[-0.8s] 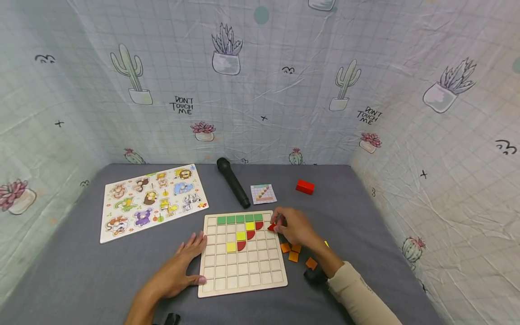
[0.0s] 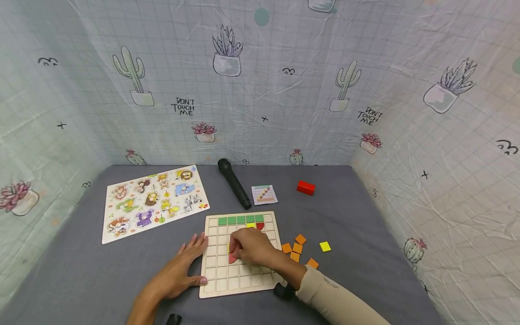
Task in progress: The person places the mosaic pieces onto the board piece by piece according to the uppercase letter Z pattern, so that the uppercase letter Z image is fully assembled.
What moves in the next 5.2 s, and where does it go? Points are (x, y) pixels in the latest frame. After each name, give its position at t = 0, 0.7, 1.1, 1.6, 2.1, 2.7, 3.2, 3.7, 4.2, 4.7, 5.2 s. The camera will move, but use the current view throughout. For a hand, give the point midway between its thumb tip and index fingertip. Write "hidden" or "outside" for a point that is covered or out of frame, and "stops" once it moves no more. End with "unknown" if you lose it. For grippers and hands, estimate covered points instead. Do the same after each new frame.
yellow square tile: (325, 246) (325, 246) (325, 246) (325, 246) (325, 245) (321, 249) (293, 244) (251, 252) (228, 257) (221, 261) (221, 261)
right hand: (231, 255) (240, 253) (269, 241) (312, 241) (321, 248) (320, 248) (292, 244) (252, 251) (227, 257) (222, 262) (221, 263)

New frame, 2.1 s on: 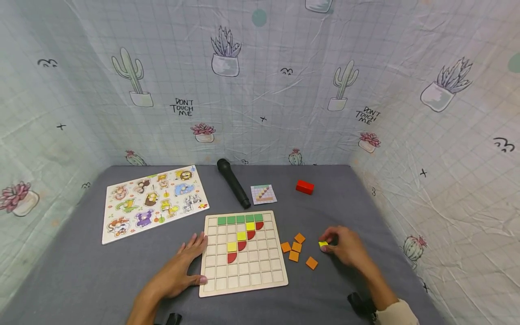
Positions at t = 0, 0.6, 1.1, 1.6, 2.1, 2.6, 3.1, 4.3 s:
yellow square tile: (323, 244) (320, 248) (292, 243) (251, 251) (228, 256) (221, 260) stops
right hand: (320, 246) (319, 247) (291, 242) (251, 250) (227, 256) (221, 261) (220, 262) (282, 249)

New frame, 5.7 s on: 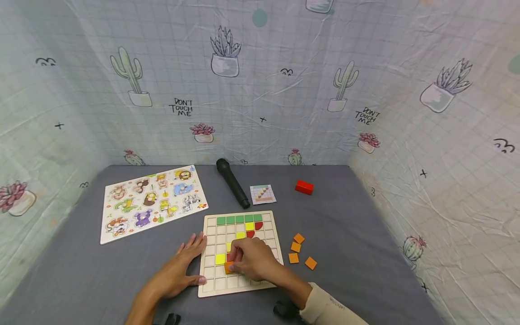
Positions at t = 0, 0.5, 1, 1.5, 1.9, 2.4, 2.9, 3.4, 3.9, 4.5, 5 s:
orange square tile: (293, 258) (293, 258) (293, 258) (293, 258) (293, 258) (293, 258) (280, 259) (243, 268) (231, 270) stops
right hand: (229, 268) (218, 270) (233, 265) (277, 254) (290, 254) (290, 262) (279, 259) (244, 266) (232, 269) (245, 257) (281, 245)

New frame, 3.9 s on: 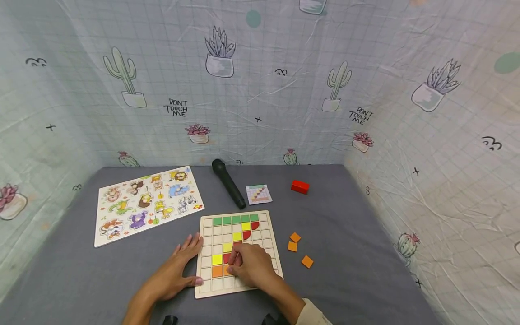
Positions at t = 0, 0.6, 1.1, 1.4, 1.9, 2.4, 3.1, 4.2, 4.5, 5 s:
orange square tile: (292, 246) (292, 246) (292, 246) (292, 246) (290, 249) (272, 251) (244, 264) (240, 268) stops
right hand: (228, 269) (241, 257) (278, 244) (289, 243) (286, 251) (270, 250) (243, 262) (267, 242) (285, 234) (288, 240)

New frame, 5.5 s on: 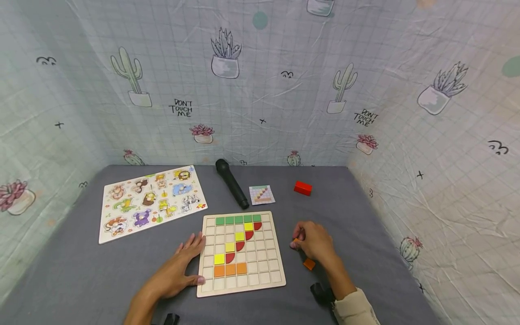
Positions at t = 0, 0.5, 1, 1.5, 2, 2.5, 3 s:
orange square tile: (297, 241) (270, 254) (258, 263) (252, 268) stops
orange square tile: (310, 264) (310, 264) (310, 264) (310, 264) (309, 263) (308, 262) (272, 262)
right hand: (291, 243) (270, 252) (256, 261) (250, 266) (285, 254) (307, 263) (271, 260)

